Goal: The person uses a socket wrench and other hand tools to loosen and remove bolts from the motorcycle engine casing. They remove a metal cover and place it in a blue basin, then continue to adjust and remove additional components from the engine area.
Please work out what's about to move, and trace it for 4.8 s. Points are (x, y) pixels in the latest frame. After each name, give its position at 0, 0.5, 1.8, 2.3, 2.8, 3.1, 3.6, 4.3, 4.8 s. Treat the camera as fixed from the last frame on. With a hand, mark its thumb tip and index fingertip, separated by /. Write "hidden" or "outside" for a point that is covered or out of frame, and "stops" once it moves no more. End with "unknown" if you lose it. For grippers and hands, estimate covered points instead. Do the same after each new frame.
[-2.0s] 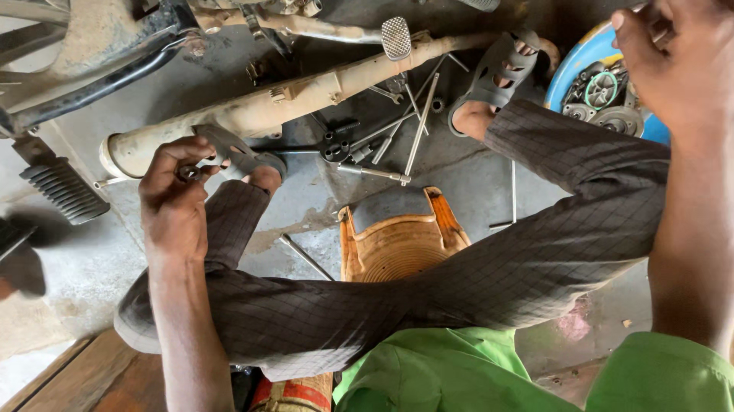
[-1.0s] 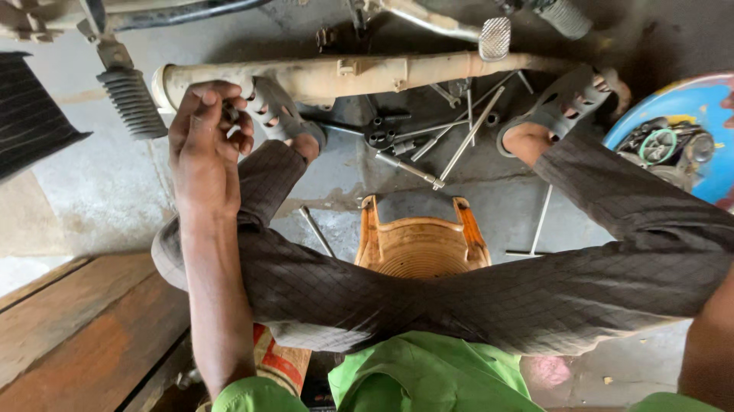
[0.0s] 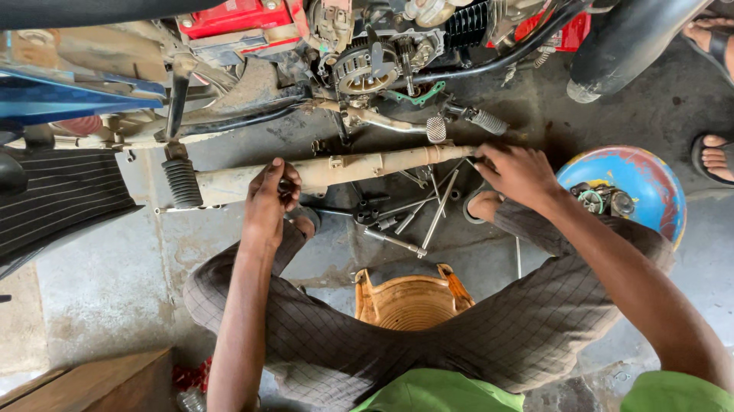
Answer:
small metal bushing: (284, 188) (308, 192) hidden hidden hidden hidden hidden hidden hidden
left hand: (277, 162)/(292, 177) (306, 168)/(318, 173) (353, 99)/(345, 101) (355, 101)/(349, 105) (350, 98)/(366, 96) (364, 104)/(362, 94) (354, 97)/(359, 94) (400, 169)/(391, 136) (346, 187)/(341, 175)
right hand: (479, 165)/(481, 155) (441, 163)/(441, 146) (357, 113)/(372, 89) (357, 96)/(366, 97) (356, 99)/(372, 89) (354, 96)/(367, 88) (356, 95)/(367, 91) (389, 147)/(381, 152) (675, 207)/(681, 202)

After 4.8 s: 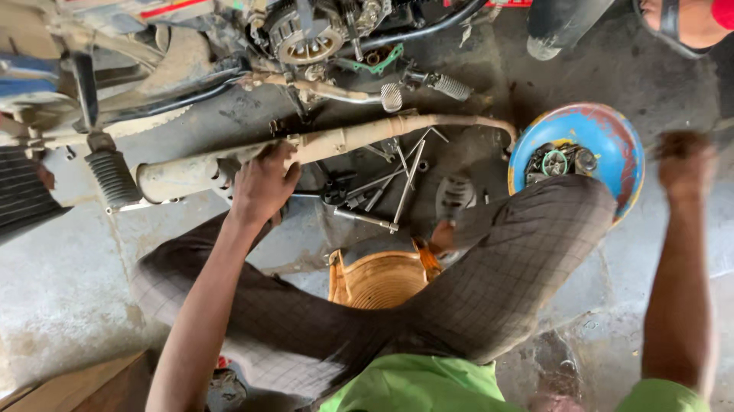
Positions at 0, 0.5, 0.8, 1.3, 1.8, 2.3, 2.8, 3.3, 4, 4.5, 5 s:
black clutch holder tool with round head: (312, 196) (312, 196) (305, 198) (300, 203) (316, 229) (333, 262) (322, 268) (322, 272) (333, 244) (442, 236) (419, 237)
chrome socket wrench with long bar: (408, 185) (408, 185) (408, 185) (403, 178) (427, 193) (366, 274) (343, 265) (345, 268) (361, 251) (443, 271) (439, 282)
toothed clutch nut socket: (423, 167) (423, 167) (423, 167) (423, 167) (423, 167) (423, 167) (423, 167) (423, 167) (425, 178) (453, 250) (424, 253)
small dark socket: hidden (366, 186) (366, 186) (366, 186) (366, 186) (366, 186) (366, 186) (385, 167) hidden hidden hidden
left hand: (299, 164)/(293, 152) (304, 201)/(305, 193) (302, 202)/(301, 188) (303, 197)/(301, 189) (326, 229)/(324, 234) (323, 241)/(335, 231) (304, 252)/(318, 251) (304, 255)/(317, 254) (339, 237)/(350, 238) (445, 217)/(458, 222) (425, 225)/(436, 222)
right hand: (632, 160)/(638, 155) (481, 180)/(479, 165) (398, 191)/(384, 183) (392, 189)/(396, 186) (436, 213)/(446, 196) (383, 278)/(401, 275) (381, 183)/(377, 179) (384, 181)/(381, 172) (426, 192)/(423, 171) (460, 271)/(451, 231) (428, 238)/(441, 212)

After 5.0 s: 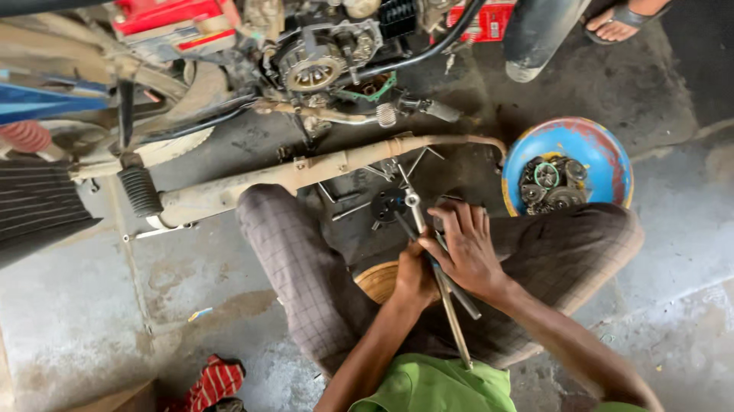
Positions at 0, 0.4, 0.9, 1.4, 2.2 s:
black clutch holder tool with round head: (420, 244) (385, 263) (353, 267) (343, 271) (362, 269)
chrome socket wrench with long bar: (439, 278) (400, 286) (364, 297) (353, 302) (366, 286)
toothed clutch nut socket: (424, 255) (403, 259) (363, 266) (353, 268) (373, 268)
left hand: (425, 232)/(435, 228) (388, 242)/(399, 237) (354, 250)/(362, 246) (343, 255)/(352, 251) (356, 253)/(366, 251)
right hand: (427, 237)/(437, 211) (419, 243)/(414, 223) outside/(500, 9) outside (429, 135)/(431, 139)

